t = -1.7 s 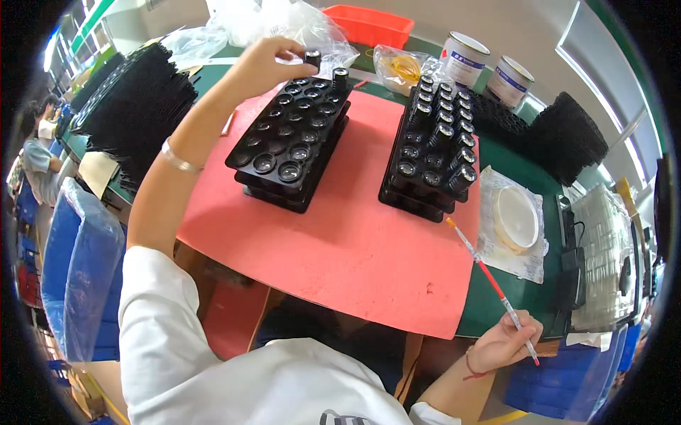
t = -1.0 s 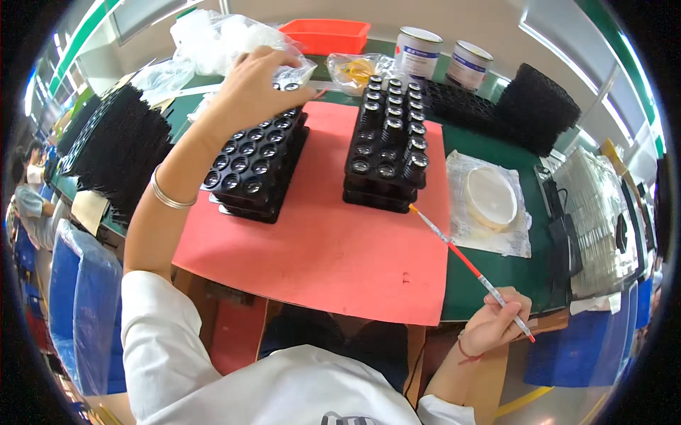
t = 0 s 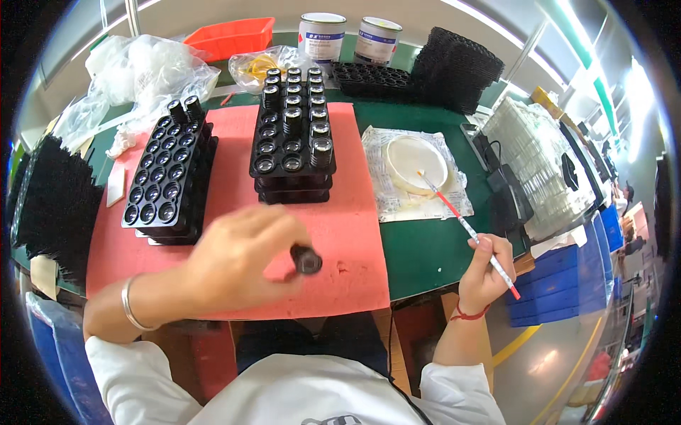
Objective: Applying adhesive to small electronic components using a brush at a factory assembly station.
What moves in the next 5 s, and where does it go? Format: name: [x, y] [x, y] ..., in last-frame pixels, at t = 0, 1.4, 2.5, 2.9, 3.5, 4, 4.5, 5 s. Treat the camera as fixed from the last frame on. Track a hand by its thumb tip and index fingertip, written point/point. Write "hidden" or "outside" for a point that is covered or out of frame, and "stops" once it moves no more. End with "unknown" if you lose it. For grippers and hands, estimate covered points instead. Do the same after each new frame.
red and silver brush: [467, 227] [405, 250] [407, 239] [409, 243] [417, 240] [464, 222] [459, 221] [401, 250]
black cylindrical component: [305, 258] [294, 233] [166, 113] [163, 115] stops
black cylindrical component: [292, 121] [292, 121] [292, 121] [292, 121] [290, 119] [311, 269] [292, 230] [293, 227]
left hand: [288, 259]/[294, 238] [287, 250]/[298, 235] [167, 122]/[160, 112] [162, 124]/[155, 115] [291, 131]/[271, 112] [292, 272]/[311, 253] [291, 248]/[287, 232] [294, 250]/[292, 233]
right hand: [484, 236]/[480, 239] [478, 263]/[460, 262] [477, 264]/[457, 266] [472, 266]/[454, 266] [479, 263]/[463, 260] [486, 232]/[480, 235] [516, 248]/[498, 250] [472, 265]/[459, 266]

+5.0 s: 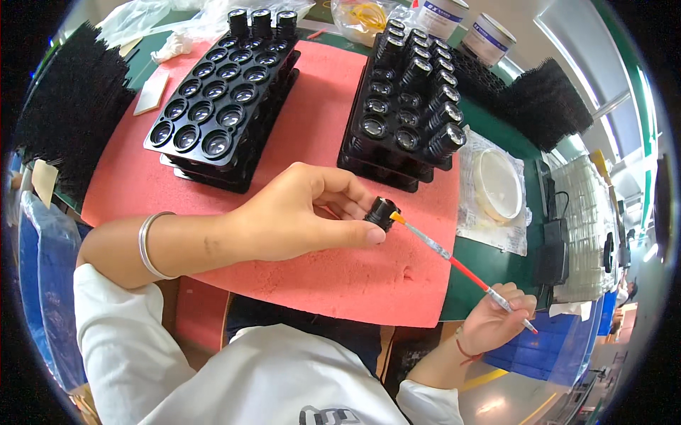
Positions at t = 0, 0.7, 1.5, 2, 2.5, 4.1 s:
red and silver brush: [465, 271] [478, 262] [475, 262] [502, 268] [529, 268] [481, 265]
black cylindrical component: [380, 215] [316, 56] [288, 24] [284, 28] [279, 32] [279, 32]
black cylindrical component: [389, 50] [389, 50] [389, 50] [391, 44] [393, 256] [336, 86]
left hand: [369, 241]/[368, 217] [302, 88]/[296, 53] [301, 36]/[278, 12] [393, 52]/[374, 30] [362, 256]/[406, 234] [305, 143]/[310, 83]
right hand: [527, 314]/[511, 308] [531, 313]/[511, 306] [524, 313]/[506, 303] [533, 310]/[520, 301] [543, 284]/[534, 282] [533, 315]/[511, 313]

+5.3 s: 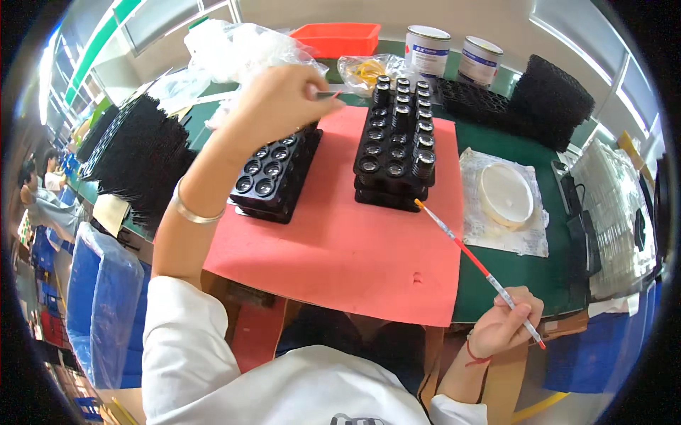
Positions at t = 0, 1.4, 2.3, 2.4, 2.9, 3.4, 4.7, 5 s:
red and silver brush: [480, 268] [493, 271] [482, 271] [488, 270] [486, 265] [486, 266] [488, 289] [487, 285]
black cylindrical component: [401, 116] [392, 233] [379, 228] [354, 200] [260, 108] [259, 107] hidden hidden
black cylindrical component: [424, 164] [424, 164] [424, 164] [424, 164] [424, 164] [424, 164] [413, 159] [416, 186]
left hand: [330, 106]/[315, 90] [384, 245]/[385, 235] [366, 243]/[377, 223] [342, 220]/[347, 190] [262, 116]/[252, 107] [262, 114]/[251, 108] [416, 170]/[403, 147] [422, 200]/[421, 173]
right hand: [531, 305]/[515, 302] [557, 306]/[540, 302] [542, 309]/[527, 306] [543, 310]/[528, 307] [539, 308]/[525, 304] [538, 305]/[522, 303] [523, 299]/[508, 300] [534, 300]/[517, 301]

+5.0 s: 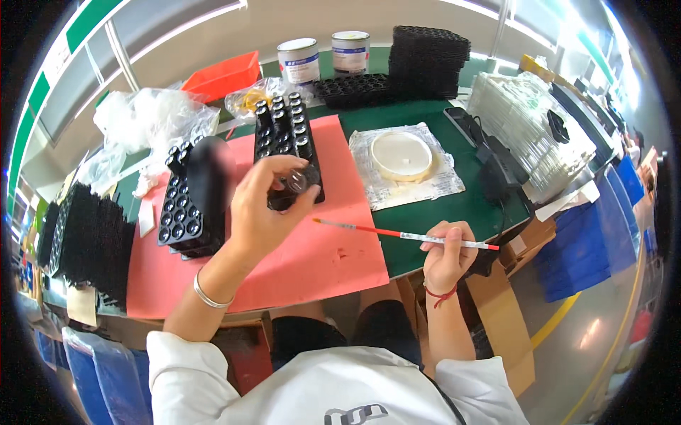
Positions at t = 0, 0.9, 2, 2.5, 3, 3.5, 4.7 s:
red and silver brush: [405, 236] [448, 202] [405, 225] [394, 228] [402, 225] [394, 230] [391, 224]
black cylindrical component: [297, 182] [291, 225] [295, 224] [292, 221] [293, 220] [291, 221] [197, 167]
left hand: [310, 191]/[298, 170] [295, 237]/[295, 223] [297, 236]/[292, 229] [293, 229]/[292, 230] [293, 229]/[293, 227] [295, 231]/[290, 226] [200, 174]/[189, 173]
right hand: [456, 229]/[442, 237] [475, 207]/[466, 213] [471, 220]/[452, 229] [457, 224]/[442, 234] [466, 222]/[450, 233] [455, 225]/[442, 237] [456, 221]/[441, 235]

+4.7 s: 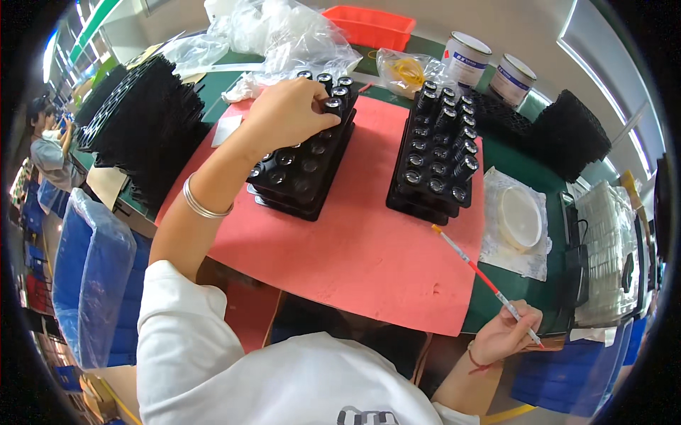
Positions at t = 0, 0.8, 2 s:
red and silver brush: [487, 283] [524, 300] [492, 291]
black cylindrical component: [465, 168] [466, 187] [419, 231]
left hand: [334, 119]/[317, 109] [465, 201]/[465, 178] [418, 243]/[414, 241]
right hand: [538, 317]/[518, 318] [556, 333]/[540, 329] [550, 331]/[533, 325]

